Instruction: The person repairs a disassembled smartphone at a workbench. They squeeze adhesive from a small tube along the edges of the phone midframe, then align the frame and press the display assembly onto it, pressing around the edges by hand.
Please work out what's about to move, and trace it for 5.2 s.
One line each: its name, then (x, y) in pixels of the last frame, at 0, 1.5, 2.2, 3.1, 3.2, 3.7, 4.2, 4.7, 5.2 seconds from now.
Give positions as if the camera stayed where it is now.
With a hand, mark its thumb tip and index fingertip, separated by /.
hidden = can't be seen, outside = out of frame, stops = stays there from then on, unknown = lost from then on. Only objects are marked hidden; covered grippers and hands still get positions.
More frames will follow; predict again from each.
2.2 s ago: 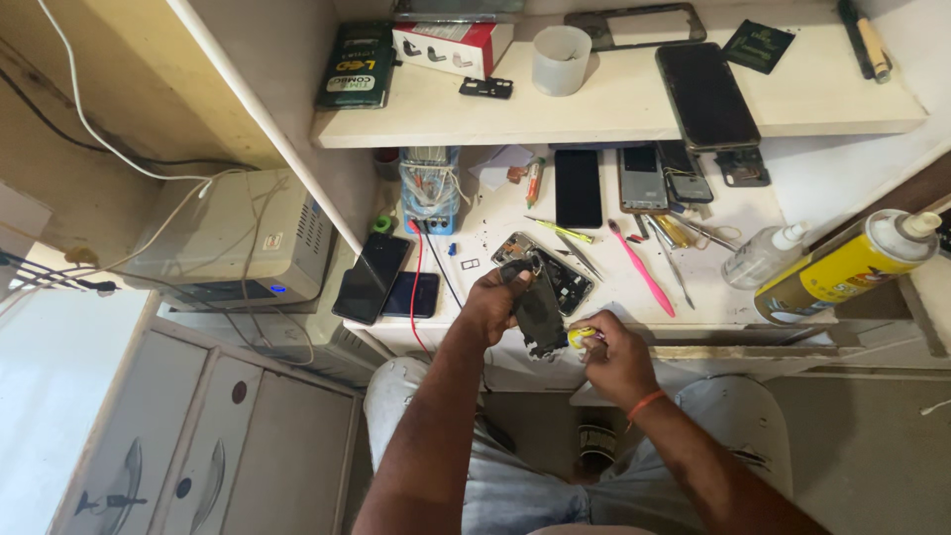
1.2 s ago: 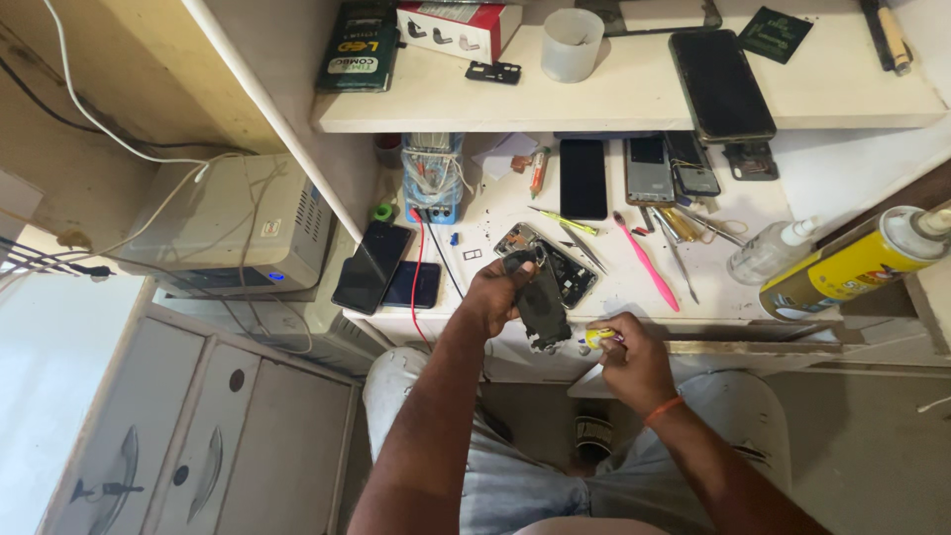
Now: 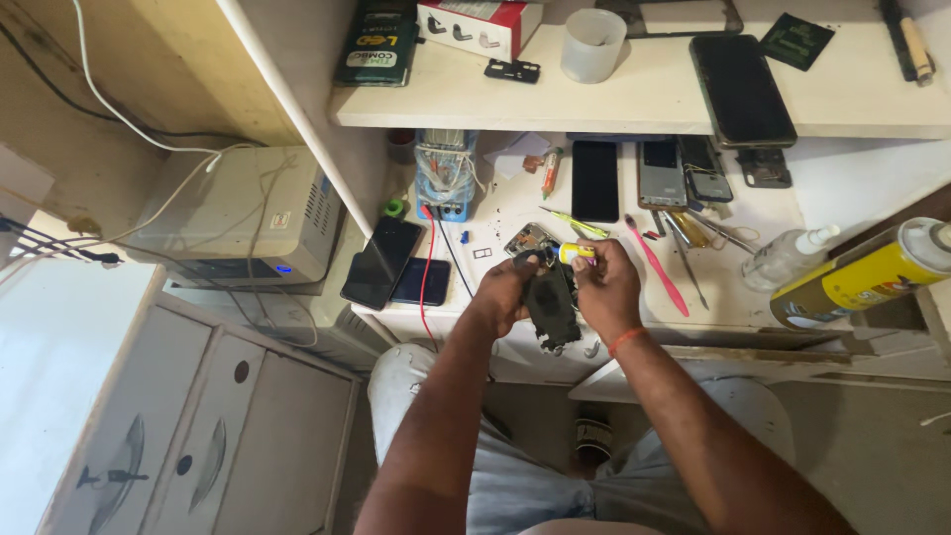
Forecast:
small yellow glue tube: (575, 254) (540, 248) (546, 245) (553, 241) (553, 239) (563, 236) (548, 239) (558, 236) (573, 233)
right hand: (574, 259)/(578, 247) (554, 249)/(542, 236) (560, 246)/(549, 234) (573, 243)/(556, 230) (573, 243)/(558, 230) (576, 241)/(567, 227) (563, 241)/(551, 226) (576, 239)/(562, 224) (586, 237)/(577, 225)

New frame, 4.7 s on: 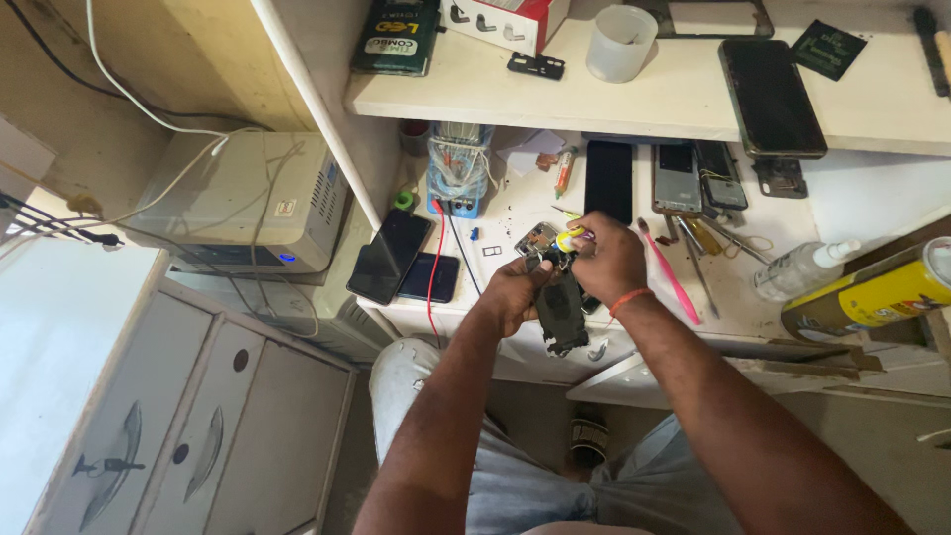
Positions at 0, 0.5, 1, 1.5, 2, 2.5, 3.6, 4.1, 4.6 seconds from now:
small yellow glue tube: (569, 238) (584, 236) (597, 244) (554, 259) (546, 255) (546, 258) (546, 265) (548, 272) (548, 281)
left hand: (548, 263)/(553, 265) (547, 262)/(553, 267) (545, 260)/(551, 268) (496, 238)/(554, 256) (494, 236)/(554, 259) (496, 234)/(555, 254) (521, 244)/(556, 253) stops
right hand: (588, 242)/(574, 226) (597, 240)/(589, 227) (603, 247)/(603, 242) (555, 263)/(557, 249) (551, 259)/(550, 245) (554, 262)/(552, 247) (562, 269)/(551, 253) (562, 277)/(550, 258) (559, 283)/(550, 267)

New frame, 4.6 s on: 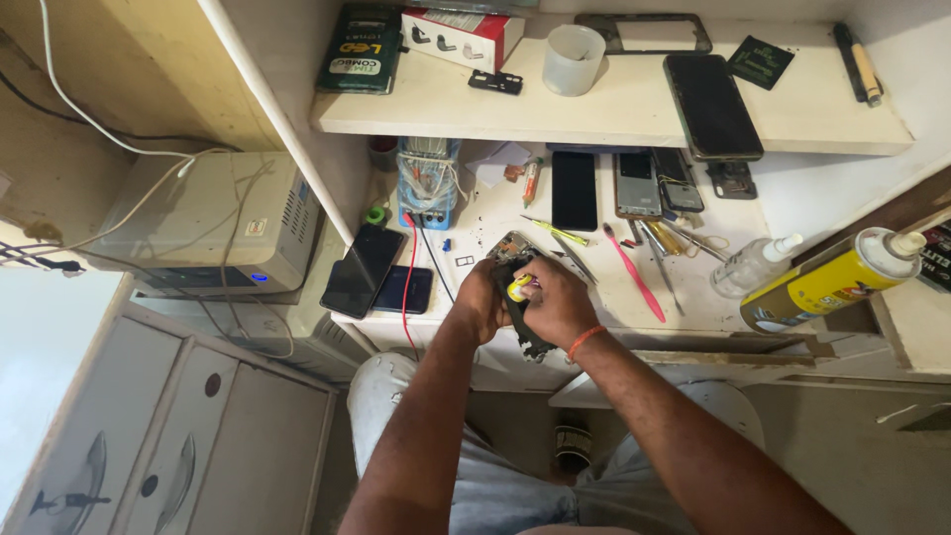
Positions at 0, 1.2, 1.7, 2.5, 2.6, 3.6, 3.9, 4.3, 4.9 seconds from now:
small yellow glue tube: (520, 288) (524, 303) (525, 316) (529, 329) (529, 330) (532, 335) (533, 341) (539, 343) (544, 340)
right hand: (531, 290)/(521, 275) (533, 305)/(525, 290) (538, 321)/(527, 304) (536, 332)/(530, 318) (536, 333)/(531, 319) (541, 342)/(534, 324) (541, 347)/(536, 332) (547, 345)/(540, 332) (550, 345)/(545, 329)

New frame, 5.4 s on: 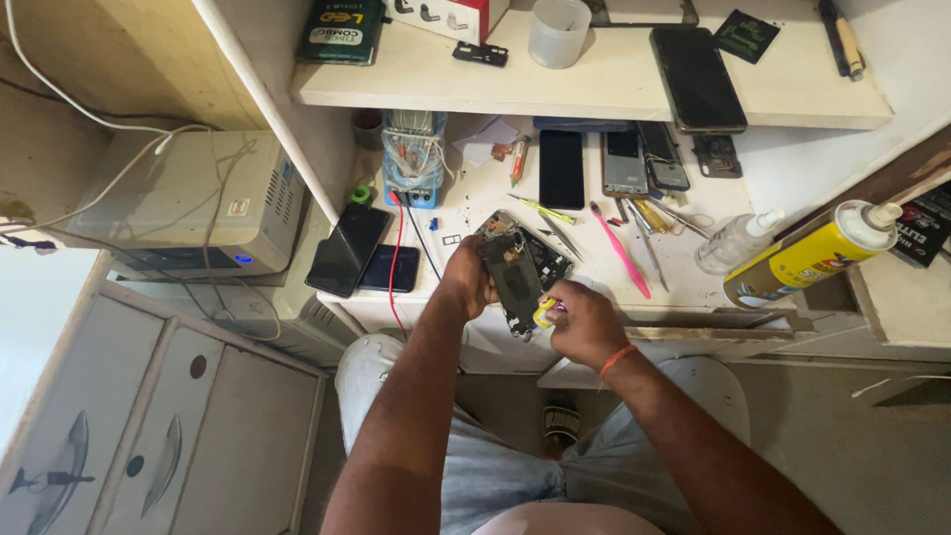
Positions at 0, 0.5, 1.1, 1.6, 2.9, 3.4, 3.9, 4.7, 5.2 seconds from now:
small yellow glue tube: (544, 312) (561, 308) (541, 314) (524, 307) (605, 294) (610, 291) (601, 322) (590, 359) (610, 314)
small blue tube cap: (434, 223) (434, 223) (434, 223) (434, 223) (434, 223) (434, 223) (443, 239) (459, 266) (544, 289)
phone midframe panel, dark with one white side: (516, 282) (516, 283) (516, 283) (511, 281) (516, 277) (539, 248) stops
left hand: (480, 236)/(514, 245) (478, 236)/(511, 246) (481, 234)/(512, 244) (483, 231)/(512, 244) (460, 231)/(506, 238) (469, 201)/(516, 213) (443, 214)/(425, 205) (450, 260)/(456, 265) (545, 297)/(547, 286)
right hand: (553, 317)/(546, 302) (567, 313)/(564, 296) (548, 317)/(542, 304) (531, 311)/(525, 298) (627, 291)/(620, 280) (632, 294)/(624, 283) (620, 320)/(609, 307) (603, 354)/(597, 341) (610, 312)/(604, 292)

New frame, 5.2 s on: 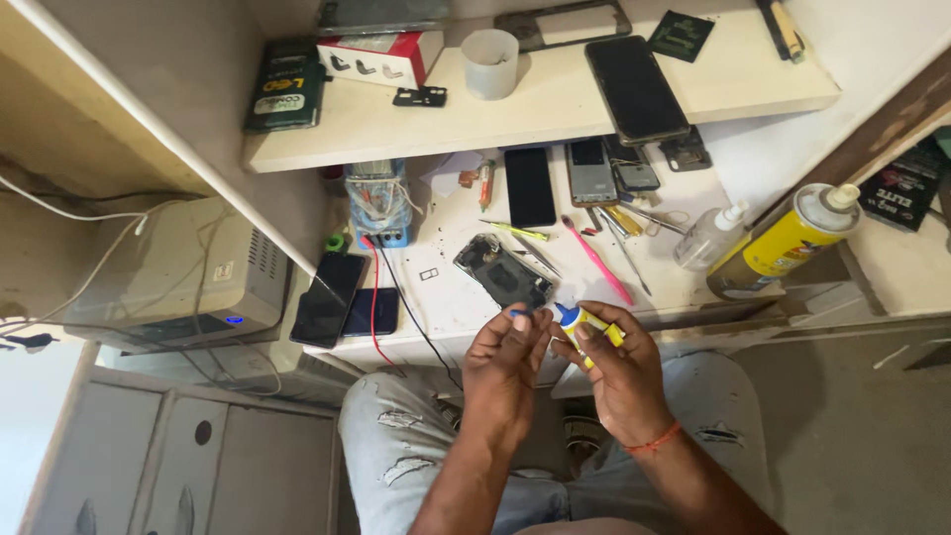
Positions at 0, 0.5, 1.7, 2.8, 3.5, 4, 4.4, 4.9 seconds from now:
small yellow glue tube: (588, 330) (602, 348) (613, 345) (573, 336) (566, 338) (558, 342) (411, 277) (391, 269)
small blue tube cap: (519, 314) (527, 323) (534, 301) (536, 315) (537, 320) (489, 310) (452, 302) (410, 293)
left hand: (519, 323)/(521, 311) (527, 332)/(527, 319) (537, 314)/(538, 300) (522, 310)/(533, 306) (525, 309)/(514, 284) (532, 319)/(532, 330) (411, 293)/(412, 293) (430, 318)/(395, 320)
right hand: (587, 329)/(581, 308) (589, 359)/(594, 323) (588, 347)/(590, 312) (561, 337)/(559, 314) (557, 338)/(556, 317) (551, 344)/(552, 324) (550, 352)/(550, 333) (559, 344)/(557, 329)

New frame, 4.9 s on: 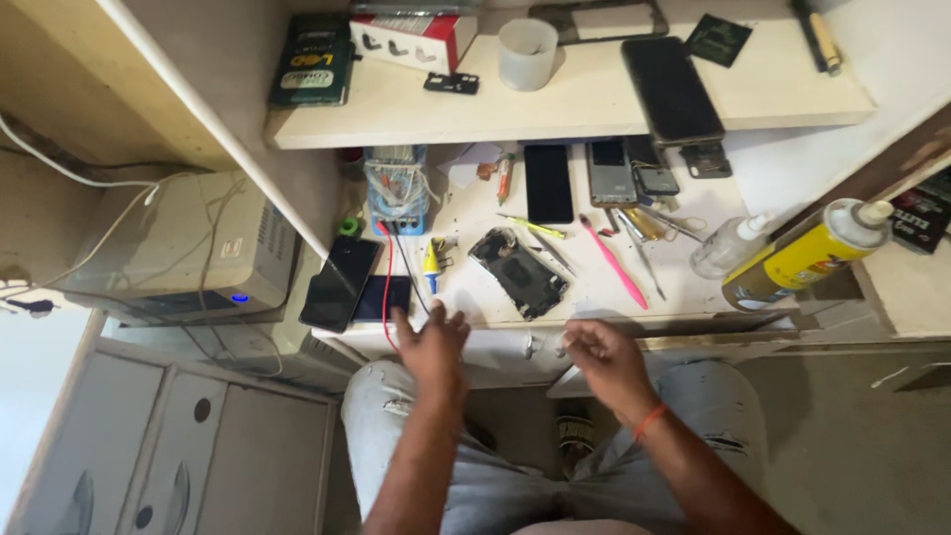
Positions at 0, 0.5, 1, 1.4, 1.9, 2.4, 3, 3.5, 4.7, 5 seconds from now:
phone midframe panel, dark with one white side: (520, 273) (520, 273) (521, 283) (517, 285) (522, 287) (544, 318) (569, 301) (534, 241) (513, 267) (515, 266)
left hand: (441, 310)/(403, 309) (501, 298)/(488, 286) (496, 308)/(490, 301) (481, 303)/(493, 305) (476, 306)/(495, 308) (474, 285)/(487, 293) (469, 287)/(464, 295) (451, 253)/(447, 234) (465, 266)/(456, 236) (478, 265)/(468, 246)
right hand: (568, 344)/(567, 329) (572, 306)/(567, 298) (577, 294)/(566, 300) (569, 292)/(548, 305) (575, 295)/(541, 313) (614, 322)/(568, 349) (636, 315)/(587, 333) (575, 257)/(567, 263) (542, 305)/(555, 268) (539, 307)/(552, 272)

